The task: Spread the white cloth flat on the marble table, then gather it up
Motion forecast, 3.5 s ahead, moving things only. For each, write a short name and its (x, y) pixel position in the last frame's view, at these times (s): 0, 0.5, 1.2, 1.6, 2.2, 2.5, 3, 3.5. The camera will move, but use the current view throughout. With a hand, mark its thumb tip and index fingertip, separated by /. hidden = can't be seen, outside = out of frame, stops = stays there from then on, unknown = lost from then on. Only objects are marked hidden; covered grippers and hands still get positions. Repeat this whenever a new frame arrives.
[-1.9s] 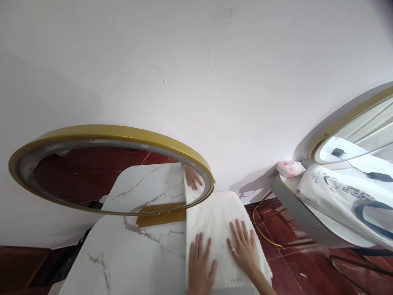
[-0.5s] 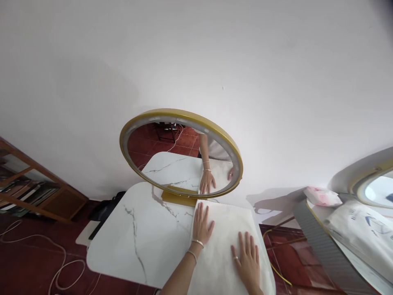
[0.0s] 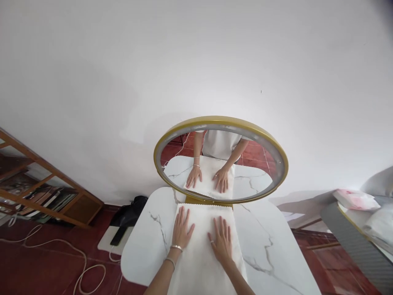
white cloth: (204, 254) (220, 255) (169, 254) (169, 237) (167, 232) (161, 250) (169, 219) (158, 245)
left hand: (192, 224)/(190, 209) (216, 240)/(215, 224) (166, 260)/(166, 240) (169, 212)/(167, 200) (158, 218)/(155, 207) (154, 236)/(151, 221) (162, 202)/(161, 193) (137, 241)/(133, 231)
right hand: (211, 233)/(217, 219) (226, 235)/(233, 223) (179, 231)/(186, 218) (180, 217)/(178, 203) (168, 211)/(166, 200) (167, 237)/(169, 221) (173, 201)/(177, 192) (137, 273)/(140, 243)

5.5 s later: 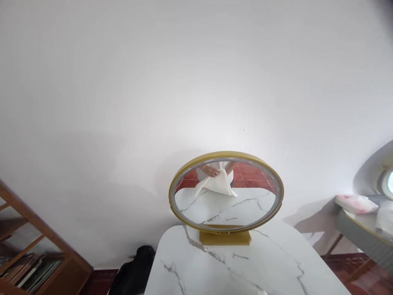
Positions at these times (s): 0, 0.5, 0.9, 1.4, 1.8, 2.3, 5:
white cloth: hidden (230, 242) (222, 185) (239, 181) (219, 184) (221, 183) (224, 176)
left hand: (228, 268)/(226, 259) (201, 234)/(201, 224) (182, 163)/(188, 159) (247, 159)/(251, 153) (197, 165)/(197, 157) (216, 156)/(219, 150) (212, 180)/(202, 167)

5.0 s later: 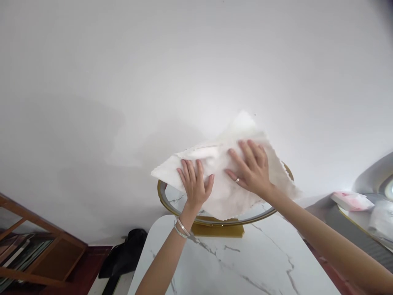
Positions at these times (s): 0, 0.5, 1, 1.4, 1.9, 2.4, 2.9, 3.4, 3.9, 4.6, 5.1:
white cloth: (226, 172) (220, 228) (244, 177) (263, 210) (244, 232) (255, 247) (258, 277) (252, 282) (259, 273) outside outside
left hand: (210, 175)/(199, 160) (214, 237)/(211, 233) (233, 174)/(231, 164) (255, 208)/(265, 202) (237, 244)/(239, 244) (261, 259)/(269, 254) outside outside (213, 283)/(214, 286) (205, 276)/(201, 270) outside
right hand: (229, 173)/(229, 158) (225, 224)/(216, 227) (256, 168)/(255, 161) (266, 210)/(269, 198) (265, 239)/(263, 227) (283, 267)/(280, 242) (280, 293)/outside outside (294, 264)/(293, 261) outside/(370, 294) outside

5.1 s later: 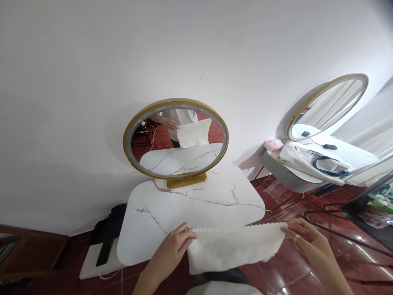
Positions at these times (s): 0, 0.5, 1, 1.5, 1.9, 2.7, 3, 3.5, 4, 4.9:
white cloth: (235, 247) (233, 208) (229, 205) (224, 186) (228, 195) (232, 192) (229, 187) (232, 190) (234, 203) (192, 218)
left hand: (193, 239)/(198, 242) (203, 184)/(206, 183) (214, 189)/(212, 180) (213, 170)/(211, 168) (218, 195)/(217, 184) (225, 202)/(221, 190) (219, 188)/(215, 178) (226, 195)/(222, 183) (217, 188)/(212, 177) (181, 206)/(175, 195)
right hand: (284, 228)/(289, 225) (243, 169)/(247, 170) (225, 185)/(224, 177) (219, 168)/(219, 164) (226, 189)/(225, 177) (241, 197)/(242, 185) (235, 187)/(237, 177) (236, 190)/(237, 178) (238, 189)/(240, 180) (192, 198)/(193, 186)

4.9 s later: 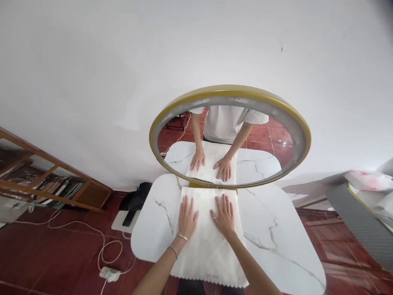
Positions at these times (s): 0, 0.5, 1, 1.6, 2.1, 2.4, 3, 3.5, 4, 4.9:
white cloth: (209, 235) (219, 240) (180, 231) (173, 229) (174, 206) (171, 212) (176, 207) (165, 218) (190, 241) (166, 233)
left hand: (199, 214)/(195, 200) (219, 257)/(216, 230) (178, 246)/(177, 223) (171, 203)/(170, 191) (171, 184)/(170, 176) (167, 197)/(165, 186) (173, 190)/(172, 179) (150, 224)/(147, 211) (177, 243)/(175, 224) (137, 224)/(135, 223)
right hand: (213, 210)/(218, 198) (227, 215)/(232, 203) unknown

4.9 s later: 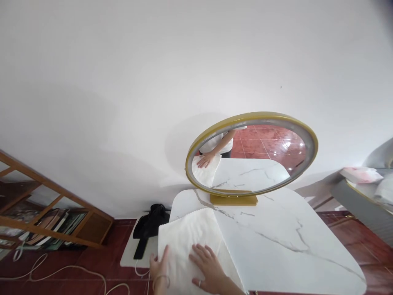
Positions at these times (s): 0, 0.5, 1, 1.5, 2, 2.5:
white cloth: (196, 252) (220, 245) (262, 215) (255, 146) (265, 149) (233, 152)
left hand: (165, 247)/(159, 247) (220, 250)/(222, 251) (237, 217)/(240, 206) (212, 130)/(211, 116) (279, 128)/(284, 124) (211, 138)/(208, 125)

